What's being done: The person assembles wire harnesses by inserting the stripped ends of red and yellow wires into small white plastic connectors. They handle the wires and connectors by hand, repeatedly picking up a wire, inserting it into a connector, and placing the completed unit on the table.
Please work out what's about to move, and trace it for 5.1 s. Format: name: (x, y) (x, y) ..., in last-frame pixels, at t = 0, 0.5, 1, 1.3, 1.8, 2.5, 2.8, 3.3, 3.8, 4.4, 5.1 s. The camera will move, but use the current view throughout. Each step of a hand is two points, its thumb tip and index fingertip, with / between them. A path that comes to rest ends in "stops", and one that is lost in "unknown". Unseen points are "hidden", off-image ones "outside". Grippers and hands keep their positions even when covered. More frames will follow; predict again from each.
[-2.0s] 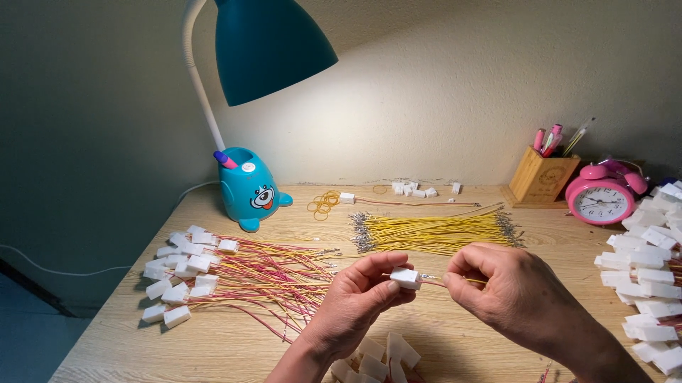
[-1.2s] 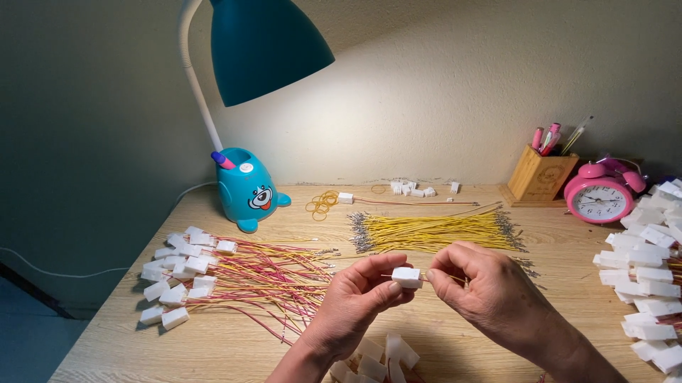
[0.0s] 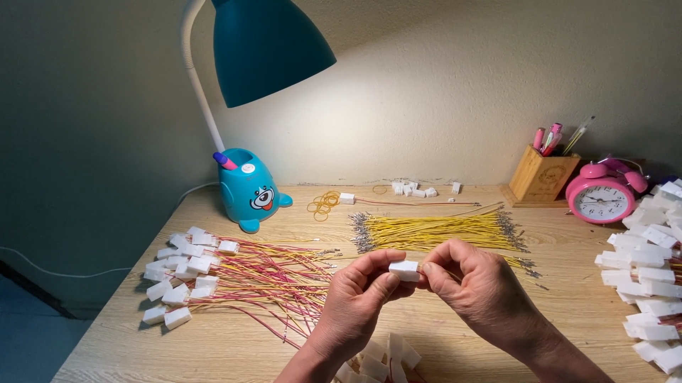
white connector with red wire: (404, 270) (403, 272) (381, 254) (241, 224) (202, 246) hidden hidden hidden hidden hidden hidden
white connector with red wire: hidden hidden hidden (395, 346) (395, 346) (390, 344) (400, 296) (361, 247) (392, 264) (379, 261) (398, 271)
single yellow wire: (453, 276) (452, 276) (425, 264) (291, 231) hidden hidden hidden hidden hidden hidden hidden
left hand: (399, 273)/(404, 257) (398, 273)/(403, 258) (375, 256)/(382, 236) (232, 226)/(242, 207) (192, 248)/(203, 236) (369, 305)/(375, 288) (409, 307)/(416, 299) (359, 243)/(363, 237) (387, 263)/(390, 249) (385, 268)/(377, 250) (395, 274)/(393, 262)
right hand: (422, 269)/(426, 280) (423, 272)/(424, 279) (430, 272)/(420, 270) (434, 276)/(425, 283) (415, 339)/(414, 347) (398, 363)/(383, 338) (408, 323)/(387, 291) (476, 373)/(463, 378) outside (549, 298)/(543, 289) (412, 285)/(403, 263)

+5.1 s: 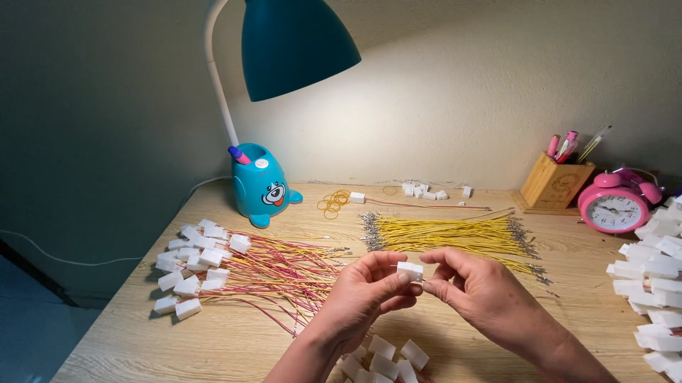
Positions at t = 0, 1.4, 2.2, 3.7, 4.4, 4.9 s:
white connector with red wire: (410, 271) (403, 291) (403, 291) (410, 293) (407, 286) (407, 285)
single yellow wire: hidden hidden hidden (489, 211) (465, 250) (459, 271)
left hand: (408, 274)/(405, 262) (398, 293)/(401, 283) (397, 294)/(400, 285) (406, 298)/(407, 286) (402, 289)/(404, 280) (404, 290)/(405, 282)
right hand: (425, 285)/(415, 264) (422, 249)/(420, 250) (399, 244)/(403, 248) (507, 175)/(497, 181) (440, 251)/(439, 258) (429, 272)/(425, 276)

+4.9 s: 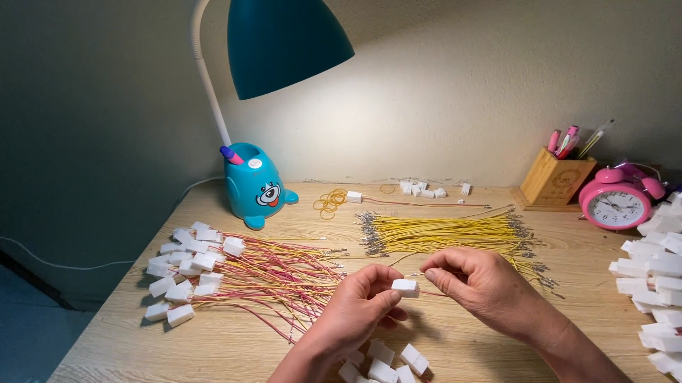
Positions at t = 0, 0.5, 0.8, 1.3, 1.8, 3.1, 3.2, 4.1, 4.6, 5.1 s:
white connector with red wire: (405, 287) (406, 290) (408, 290) (411, 297) (411, 301) (405, 283) stops
single yellow wire: (458, 273) (459, 273) (454, 278) (450, 287) (454, 292) (482, 274) (479, 276) (465, 285) (457, 286) (455, 287)
left hand: (401, 293)/(402, 284) (404, 289)/(411, 276) (406, 280)/(412, 279) (411, 281)/(413, 286) (412, 288)/(408, 291) (399, 281)/(405, 273) (398, 281)/(404, 272) (403, 282)/(407, 272) (401, 280)/(404, 270) (398, 279)/(402, 268)
right hand: (428, 274)/(423, 279) (428, 270)/(426, 277) (421, 277)/(419, 278) (419, 284)/(409, 277) (430, 291)/(429, 294) (454, 275)/(458, 279) (452, 278)/(455, 282) (437, 281)/(442, 286) (432, 284)/(433, 292) (430, 284)/(429, 291)

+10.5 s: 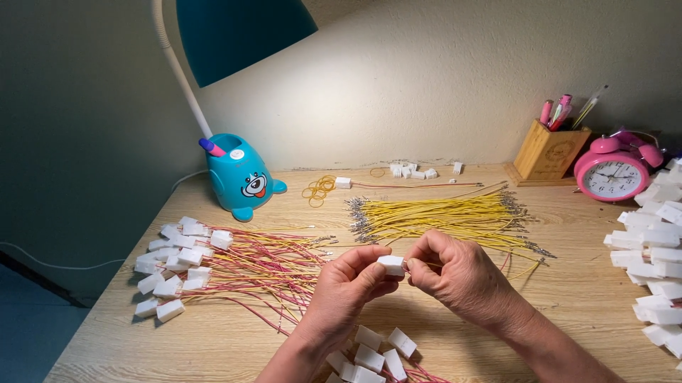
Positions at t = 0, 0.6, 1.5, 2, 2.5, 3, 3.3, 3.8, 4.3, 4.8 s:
white connector with red wire: (391, 265) (390, 264) (388, 262) (240, 224) (180, 243) hidden hidden hidden hidden hidden
white connector with red wire: (402, 343) (402, 343) (402, 343) (402, 343) (402, 343) (402, 343) (402, 343) (401, 328) (399, 316) (398, 304)
single yellow wire: (437, 267) (433, 266) (435, 264) (315, 241) hidden hidden hidden hidden hidden hidden
left hand: (386, 265)/(391, 254) (385, 265)/(390, 256) (382, 262)/(387, 251) (233, 222)/(243, 210) (176, 243)/(196, 233) (364, 291)/(372, 282) (401, 329)/(404, 313) (407, 355)/(412, 352) (410, 358)/(417, 346) (402, 310)/(404, 306)
right hand: (410, 269)/(414, 272) (406, 264)/(407, 272) (403, 264)/(404, 273) (425, 256)/(424, 268) (427, 251)/(423, 238) (400, 247)/(395, 238) (387, 240)/(391, 239) (389, 243)/(397, 239) (396, 241)/(403, 240) (434, 195)/(433, 195)

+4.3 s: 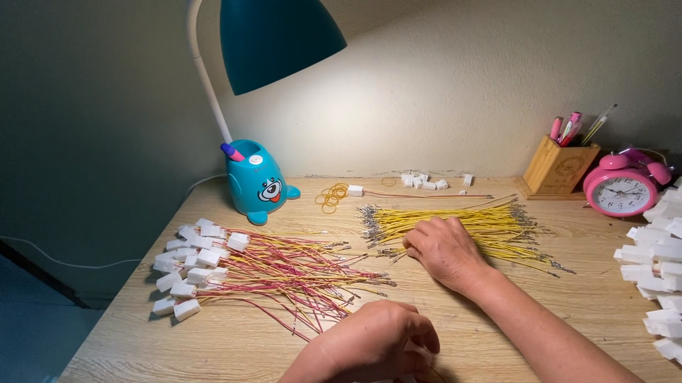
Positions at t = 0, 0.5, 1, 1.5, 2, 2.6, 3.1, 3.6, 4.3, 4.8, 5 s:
white connector with red wire: (414, 321) (412, 310) (418, 297) (418, 297) (420, 301) (423, 267) (428, 244) (428, 281) (390, 248) (369, 242) (386, 254)
bundle of yellow wires: (450, 224) (450, 224) (453, 223) (519, 246) (520, 253) stops
single yellow wire: hidden hidden hidden hidden hidden hidden hidden hidden (621, 334) (570, 365) (573, 358)
left hand: (424, 363)/(432, 352) (417, 315)/(420, 312) (367, 263)/(369, 246) (364, 253)/(369, 256) (406, 308)/(429, 303) (435, 279)/(437, 262) (440, 260)/(433, 238) (436, 294)/(438, 277) (399, 258)/(397, 240) (380, 246)/(374, 229) (399, 261)/(395, 243)
right hand: (408, 249)/(415, 248) (448, 204)/(447, 204) (420, 243)/(421, 211) (475, 241)/(489, 242) (511, 196)/(508, 180) (446, 259)/(450, 263) (572, 348)/(566, 364) (632, 336)/(607, 339) (587, 282)/(563, 289) (548, 333)/(538, 347) (557, 328)/(551, 342)

